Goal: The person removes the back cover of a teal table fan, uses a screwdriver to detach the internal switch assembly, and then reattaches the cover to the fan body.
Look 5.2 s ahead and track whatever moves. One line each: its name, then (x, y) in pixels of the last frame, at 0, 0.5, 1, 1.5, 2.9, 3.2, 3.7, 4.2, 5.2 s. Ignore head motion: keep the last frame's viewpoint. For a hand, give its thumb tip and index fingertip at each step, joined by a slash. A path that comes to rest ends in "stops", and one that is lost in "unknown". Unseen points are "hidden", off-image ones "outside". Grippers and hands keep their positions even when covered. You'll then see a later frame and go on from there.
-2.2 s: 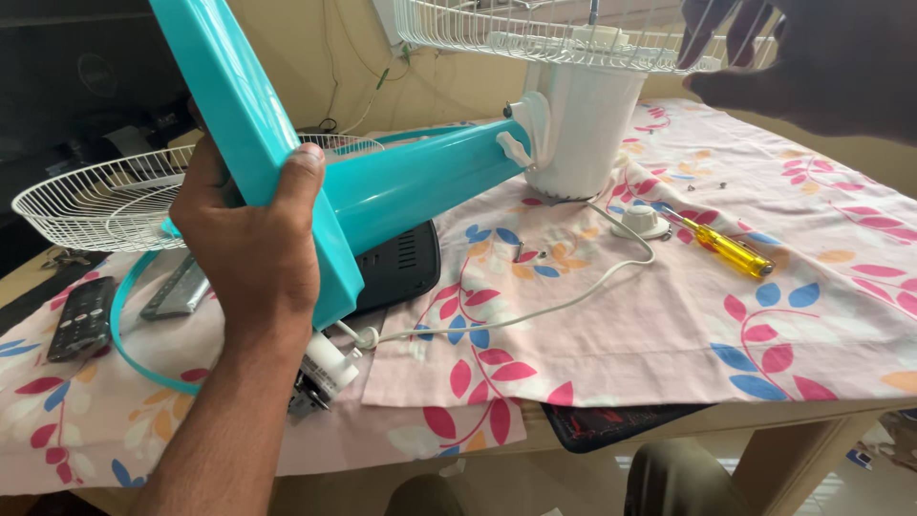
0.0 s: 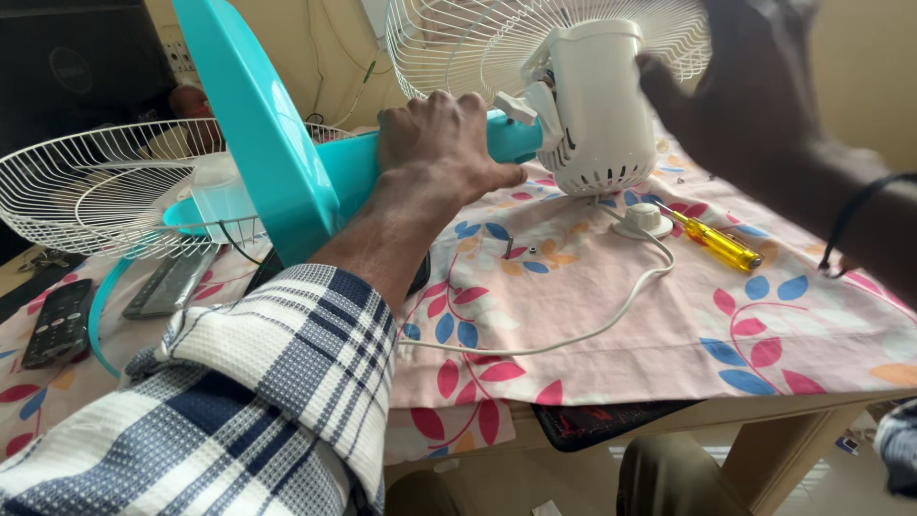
left hand: (522, 183)/(467, 146) (494, 179)/(474, 137) (494, 191)/(453, 144) (482, 195)/(440, 153) (495, 199)/(453, 160) stops
right hand: (641, 79)/(658, 33) (560, 178)/(554, 121) (573, 128)/(570, 90) (632, 36)/(642, 33) (509, 118)/(503, 110) (505, 142)/(496, 111) (511, 142)/(490, 118) (527, 128)/(492, 94) (520, 114)/(503, 94)

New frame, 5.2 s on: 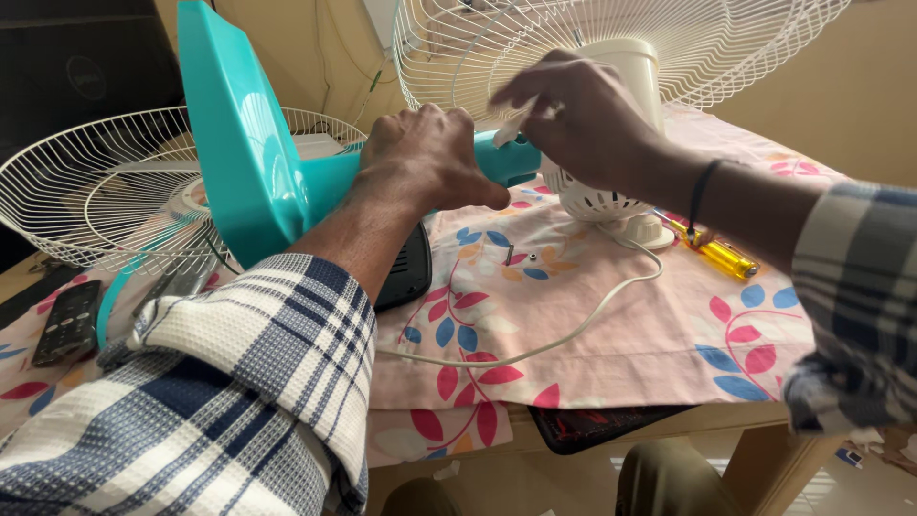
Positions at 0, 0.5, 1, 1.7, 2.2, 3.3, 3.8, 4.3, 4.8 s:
right hand: (519, 121)/(502, 102) (487, 126)/(535, 145) (527, 144)/(509, 108) (537, 105)/(518, 91) (516, 131)/(496, 119) (537, 93)/(529, 85) (504, 129)/(516, 126) (531, 76)/(546, 119) (508, 135)/(519, 116)

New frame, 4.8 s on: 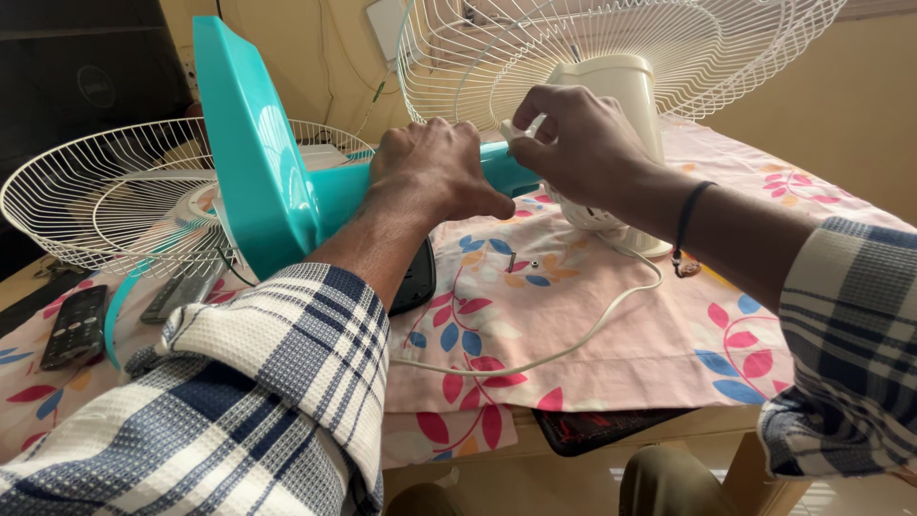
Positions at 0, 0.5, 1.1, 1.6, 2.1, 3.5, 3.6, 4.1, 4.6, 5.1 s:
right hand: (510, 146)/(520, 128) (527, 140)/(506, 129) (493, 140)/(531, 144) (547, 109)/(542, 113) (502, 135)/(523, 136) (543, 139)/(504, 140) (546, 124)/(514, 119) (531, 134)/(505, 138) (518, 119)/(522, 119) (544, 149)/(504, 122)

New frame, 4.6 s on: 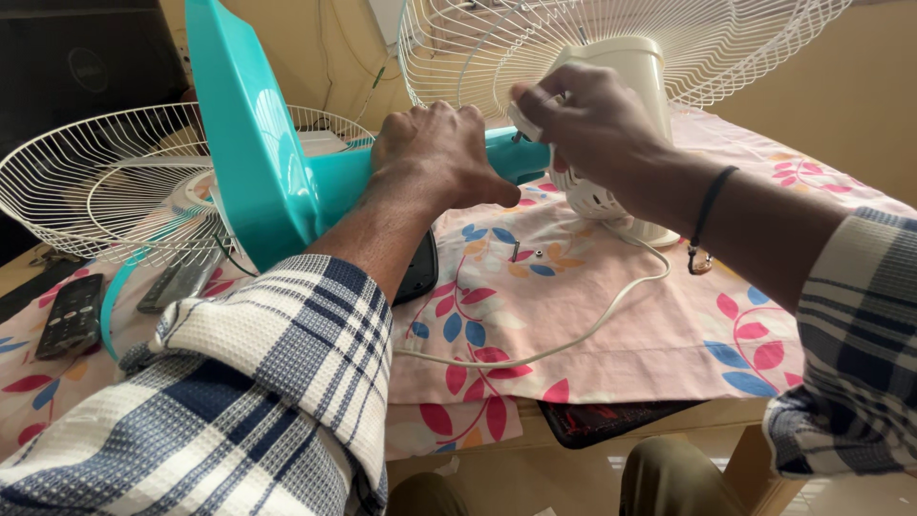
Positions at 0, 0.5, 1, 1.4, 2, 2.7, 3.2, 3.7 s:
white wing knob screw: (526, 122) (530, 122) (536, 116) (527, 121) (537, 124) (675, 96) (721, 116) (591, 221)
right hand: (526, 103)/(529, 104) (551, 135)/(511, 107) (526, 132)/(508, 119) (539, 92)/(540, 83) (547, 134)/(520, 140) (680, 100)/(689, 82) (745, 115)/(735, 119) (620, 222)/(614, 217)

